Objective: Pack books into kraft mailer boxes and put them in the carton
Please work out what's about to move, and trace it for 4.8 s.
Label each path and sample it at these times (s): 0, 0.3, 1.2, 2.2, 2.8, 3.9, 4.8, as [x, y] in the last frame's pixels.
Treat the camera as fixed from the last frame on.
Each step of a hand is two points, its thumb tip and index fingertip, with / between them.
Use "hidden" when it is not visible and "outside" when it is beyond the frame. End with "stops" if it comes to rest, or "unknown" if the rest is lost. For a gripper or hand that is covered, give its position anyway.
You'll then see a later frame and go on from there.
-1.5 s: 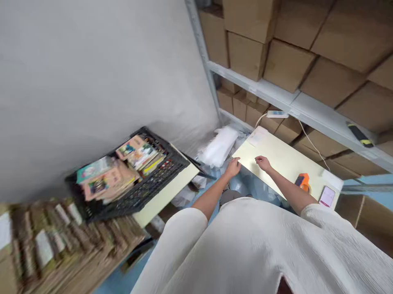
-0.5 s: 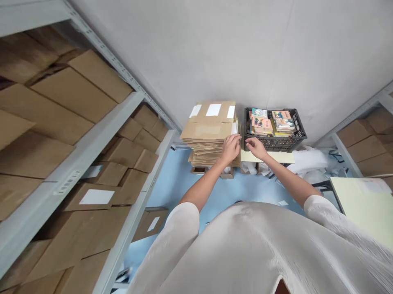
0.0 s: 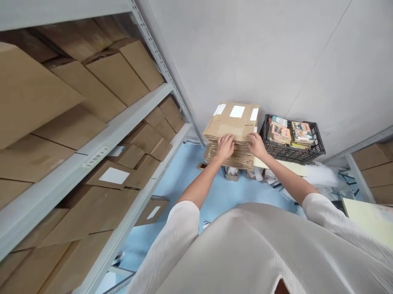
kraft mailer box with white labels: [233, 121] [234, 121] [264, 125] [379, 224] [391, 244] [362, 230] [350, 226]
left hand: [232, 143]/[236, 136] [233, 140]/[238, 134] [271, 145]/[279, 140] outside outside [364, 208]/[367, 212] [360, 210]/[362, 206]
right hand: [248, 143]/[245, 137] [250, 137]/[246, 137] [278, 145]/[274, 136] outside outside outside outside

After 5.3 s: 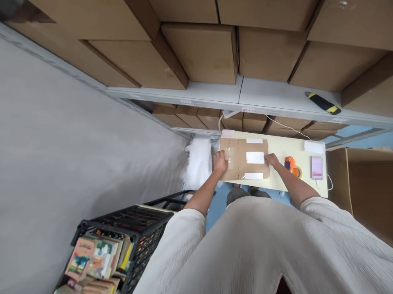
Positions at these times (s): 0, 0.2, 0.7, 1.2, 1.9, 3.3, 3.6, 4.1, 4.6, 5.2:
kraft mailer box with white labels: [244, 158] [246, 159] [259, 148] [262, 152] [263, 154] [262, 148] [260, 151] [263, 156] stops
left hand: [225, 161]/[224, 151] [226, 153]/[223, 143] [234, 137]/[234, 132] [246, 139]/[244, 131] [248, 146]/[248, 142] [249, 144]/[250, 135] [247, 146]/[248, 137] [248, 153]/[251, 144] [262, 163]/[265, 155] [266, 164]/[269, 157]
right hand: [265, 156]/[268, 156] [268, 156]/[270, 157] [285, 150]/[290, 149] [288, 156]/[284, 149] [281, 159]/[286, 147] [280, 152]/[279, 142] [279, 154]/[278, 144] [280, 160]/[279, 149] [279, 162]/[278, 151] [288, 173]/[288, 172]

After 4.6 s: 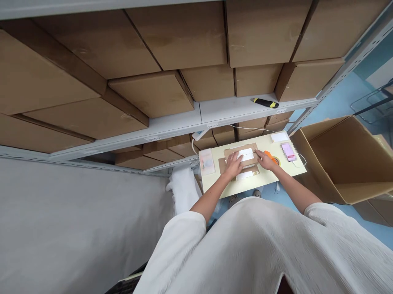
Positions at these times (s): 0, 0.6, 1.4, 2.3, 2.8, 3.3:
orange and blue tape dispenser: [271, 158] [270, 158] [274, 149] [249, 143] [246, 147] [253, 148]
left hand: [243, 165]/[244, 157] [247, 164]/[248, 158] [245, 164]/[247, 157] [235, 167]/[238, 159] stops
right hand: [257, 158]/[252, 150] [269, 164]/[270, 163] [274, 154]/[274, 153] [253, 148]/[253, 143] [248, 152]/[251, 143] [253, 155]/[257, 147]

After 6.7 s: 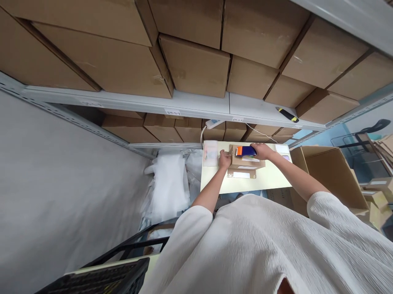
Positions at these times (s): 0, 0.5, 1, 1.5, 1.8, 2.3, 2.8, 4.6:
kraft mailer box with white labels: [245, 162] [246, 162] [248, 163] [250, 162] [253, 161] stops
orange and blue tape dispenser: [246, 151] [246, 151] [245, 152] [256, 152] [274, 156] [275, 159] [266, 158] [274, 162]
left hand: [230, 156]/[226, 151] [230, 158]/[230, 152] [237, 162]/[237, 147] [236, 162]/[236, 149] [236, 162]/[237, 149] [235, 162]/[235, 147] [240, 165]/[239, 149] [242, 165]/[239, 149]
right hand: [254, 156]/[251, 149] [253, 156]/[250, 149] [254, 157]/[250, 150] [263, 157]/[260, 151] [282, 160]/[280, 154] [283, 163]/[280, 157] [274, 162]/[270, 155] [278, 166]/[277, 163]

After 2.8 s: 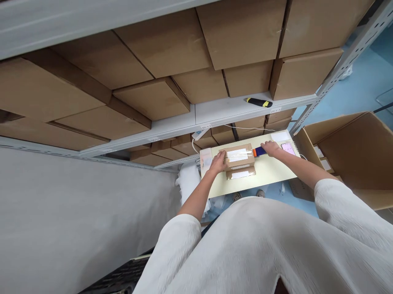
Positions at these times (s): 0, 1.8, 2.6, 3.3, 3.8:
kraft mailer box with white labels: [240, 160] [239, 160] [236, 161] [235, 160] [238, 151]
orange and blue tape dispenser: [260, 151] [271, 153] [274, 157] stops
left hand: [229, 165]/[226, 150] [231, 165]/[226, 151] [230, 165]/[232, 155] [227, 155]/[221, 147] [224, 152]/[216, 146]
right hand: [268, 154]/[262, 147] [274, 157]/[275, 153] [246, 153]/[252, 145] [251, 148]/[253, 144] [255, 148]/[257, 139]

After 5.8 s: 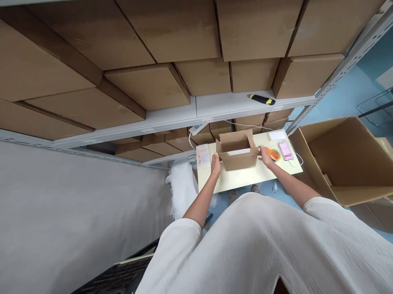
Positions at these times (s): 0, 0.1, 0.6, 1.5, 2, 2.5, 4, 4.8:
kraft mailer box with white labels: [238, 151] [237, 151] [237, 157] [239, 158] [240, 158] [240, 159] [241, 160] [241, 156]
pale pink wrapped book: [203, 157] [203, 157] [203, 157] [203, 157] [203, 157] [202, 156] [235, 149] [241, 160]
left hand: [215, 153]/[221, 154] [215, 153]/[220, 155] [229, 157]/[232, 153] [230, 173]/[231, 162] [225, 162]/[225, 156] [203, 161]/[199, 159] [223, 155]/[224, 151] [219, 157]/[214, 149]
right hand: [261, 145]/[256, 147] [261, 146]/[256, 148] [243, 153]/[240, 155] [252, 166]/[248, 145] [254, 166]/[249, 144] [254, 166]/[250, 144] [252, 166]/[251, 143] [262, 147]/[269, 136]

